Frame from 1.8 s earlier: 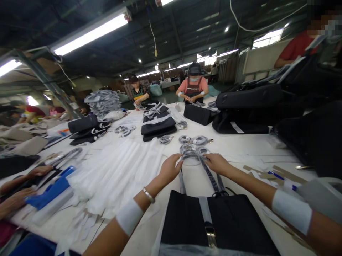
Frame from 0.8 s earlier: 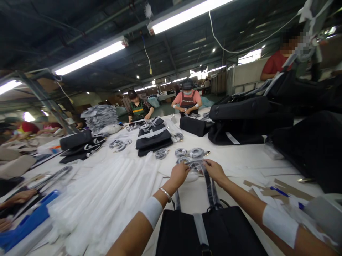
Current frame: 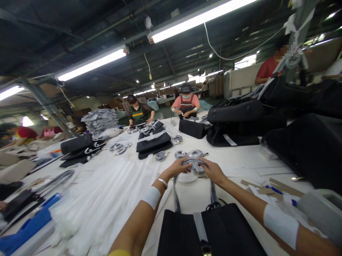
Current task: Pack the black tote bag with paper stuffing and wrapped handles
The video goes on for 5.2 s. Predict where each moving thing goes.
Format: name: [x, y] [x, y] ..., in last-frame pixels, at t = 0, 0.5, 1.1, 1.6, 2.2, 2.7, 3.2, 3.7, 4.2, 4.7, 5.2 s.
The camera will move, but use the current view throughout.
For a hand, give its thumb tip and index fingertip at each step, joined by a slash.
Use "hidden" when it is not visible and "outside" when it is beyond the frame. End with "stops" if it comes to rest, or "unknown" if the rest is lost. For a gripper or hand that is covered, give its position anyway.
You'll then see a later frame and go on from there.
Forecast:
black tote bag with wrapped handles: [208, 231] [209, 234] [213, 252] outside outside outside outside outside outside outside outside
left hand: [192, 164]/[191, 160] [187, 160]/[185, 165] [180, 163]/[178, 171] [187, 171]/[181, 177] [189, 195]/[187, 190] [191, 199]/[188, 188] [194, 207]/[195, 195] [200, 205]/[195, 195] [195, 206]/[191, 194] [191, 210]/[188, 197] [190, 213]/[188, 199]
right hand: [200, 164]/[196, 159] [202, 172]/[198, 169] [206, 163]/[207, 164] [201, 199]/[202, 202] [187, 203]/[186, 202] [202, 205]/[193, 202] [201, 204]/[192, 198] [202, 202]/[192, 202] [255, 210]/[253, 209] unknown

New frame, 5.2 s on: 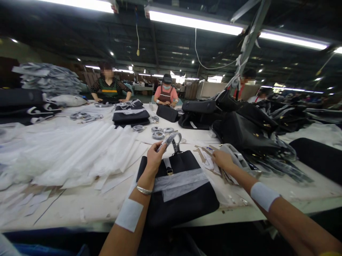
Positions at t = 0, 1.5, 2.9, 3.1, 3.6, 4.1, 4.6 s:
black tote bag with wrapped handles: [176, 186] [180, 185] [171, 176] [177, 187] stops
white paper strip: [213, 154] [168, 146] [170, 147] stops
left hand: [167, 143]/[164, 142] [171, 147]/[170, 145] [171, 151]/[170, 148] stops
right hand: [211, 156]/[212, 157] [172, 144]/[169, 148] [176, 146]/[173, 147] [173, 150]/[171, 149] [171, 150]/[169, 150] stops

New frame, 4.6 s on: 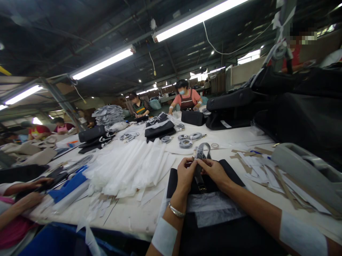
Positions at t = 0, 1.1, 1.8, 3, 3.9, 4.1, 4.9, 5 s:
right hand: [197, 160]/[197, 164] [199, 159]/[198, 163] [198, 160]/[198, 164] [199, 159]/[197, 157] outside outside outside outside

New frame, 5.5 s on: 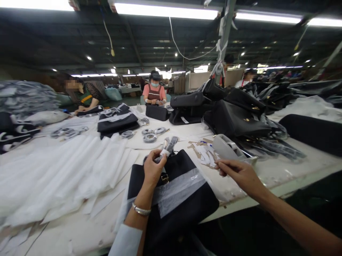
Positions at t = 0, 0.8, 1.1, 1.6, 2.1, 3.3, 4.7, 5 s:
black tote bag with wrapped handles: [172, 192] [175, 193] [175, 193] [176, 192] [175, 194] [176, 193] [170, 187] [169, 185]
piece of clear tape: [216, 163] [168, 155] [167, 154] [168, 154] [169, 156] hidden hidden hidden
left hand: [166, 154]/[163, 152] [168, 157]/[163, 150] [170, 157]/[163, 150] [169, 158]/[167, 150] [169, 158]/[167, 152] [168, 155]/[166, 152] [124, 175]/[130, 168] [114, 168]/[118, 161]
right hand: [220, 164]/[215, 163] [169, 154]/[170, 159] [167, 153]/[168, 156] [168, 153]/[170, 159] [170, 158]/[172, 160] [169, 152]/[167, 151] [139, 164]/[135, 166] [140, 164]/[136, 165]

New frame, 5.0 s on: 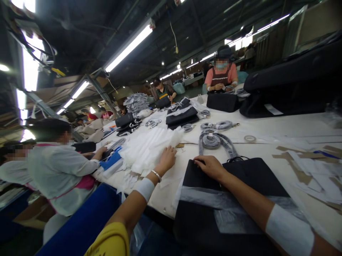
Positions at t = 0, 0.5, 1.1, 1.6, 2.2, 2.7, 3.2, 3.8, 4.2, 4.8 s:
small brown cardboard tag: [180, 146] [181, 145] [176, 125] [196, 129] [196, 143] [194, 138] [190, 153] [200, 150] [209, 156] hidden
left hand: [175, 157]/[178, 152] [182, 148]/[180, 146] [179, 126]/[180, 127] [199, 130]/[199, 130] [203, 146]/[204, 142] [194, 134]/[193, 134] [189, 132]/[190, 124] [195, 129]/[196, 123] [196, 127]/[196, 121] [200, 158]/[201, 156]
right hand: [196, 161]/[192, 161] [196, 162]/[191, 162] [200, 151]/[196, 148] [200, 146]/[199, 139] [202, 149]/[199, 145] [201, 150]/[201, 142] [202, 147]/[198, 140] [208, 141]/[205, 134] [205, 142]/[201, 141] [211, 151]/[209, 155]

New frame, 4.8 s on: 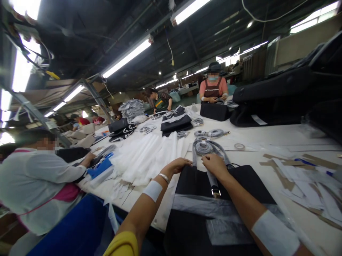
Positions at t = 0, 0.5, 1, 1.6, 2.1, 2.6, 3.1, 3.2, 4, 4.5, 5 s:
small brown cardboard tag: hidden hidden hidden hidden hidden [191, 156] [195, 156] [195, 156] [184, 157] [172, 180] hidden
left hand: [193, 166]/[193, 164] [197, 163]/[198, 162] [194, 163]/[195, 161] [202, 166]/[202, 163] [179, 154]/[181, 150] [189, 155]/[189, 147] [193, 159]/[198, 149] [194, 159]/[197, 148] [182, 157]/[180, 157] [171, 180]/[171, 178] [164, 187]/[167, 183]
right hand: [203, 158]/[202, 162] [198, 158]/[197, 163] [201, 158]/[198, 162] [199, 159]/[199, 167] [196, 154]/[193, 154] [193, 159]/[191, 158] [195, 161]/[190, 160] [196, 161]/[190, 158] [200, 155]/[199, 157] [201, 151]/[200, 152] [206, 142]/[205, 143]

